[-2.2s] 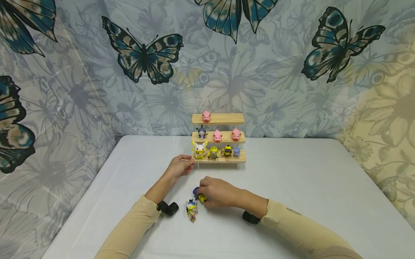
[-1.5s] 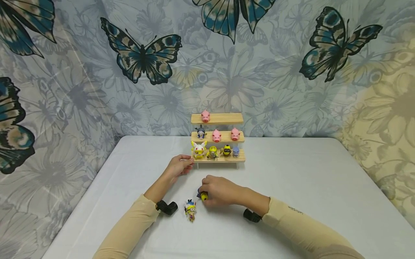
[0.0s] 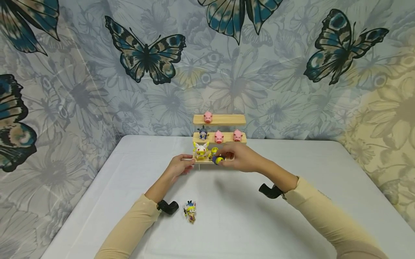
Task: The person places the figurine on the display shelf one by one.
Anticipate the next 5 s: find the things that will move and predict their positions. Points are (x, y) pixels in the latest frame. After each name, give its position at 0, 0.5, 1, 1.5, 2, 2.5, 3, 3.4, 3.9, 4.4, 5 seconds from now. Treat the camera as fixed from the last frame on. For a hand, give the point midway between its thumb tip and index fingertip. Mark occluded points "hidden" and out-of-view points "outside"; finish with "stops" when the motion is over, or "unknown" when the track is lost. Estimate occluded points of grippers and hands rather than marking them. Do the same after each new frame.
yellow and purple caped figurine: (218, 160) (223, 141) (224, 125) (224, 117) stops
right hand: (223, 162) (229, 141) (231, 124) (229, 114) (227, 110) (226, 109) (230, 102) (220, 119) (207, 157) (198, 185) (195, 201)

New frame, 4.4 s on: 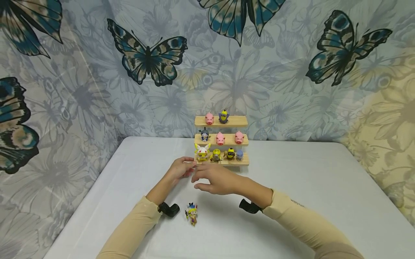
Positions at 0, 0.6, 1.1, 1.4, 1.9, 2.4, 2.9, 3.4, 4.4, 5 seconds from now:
yellow and white costumed figurine: (192, 213) (192, 213) (192, 213) (192, 213) (197, 214) (200, 214) (197, 215) (198, 195) (211, 168) (220, 151)
right hand: (199, 187) (196, 203) (198, 211) (196, 212) (202, 220) (207, 219) (206, 221) (201, 200) (213, 171) (224, 152)

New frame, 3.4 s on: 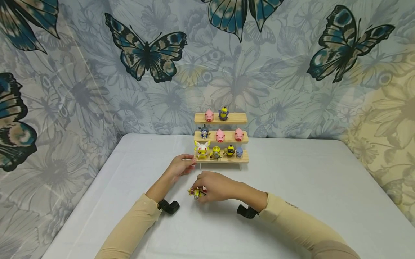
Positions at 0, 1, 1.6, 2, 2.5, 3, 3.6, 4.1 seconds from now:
yellow and white costumed figurine: (198, 192) (211, 166) (220, 148) (226, 141) (229, 129) (235, 116) (238, 113) (238, 112)
right hand: (201, 198) (213, 169) (224, 150) (230, 142) (234, 131) (241, 117) (244, 112) (245, 111)

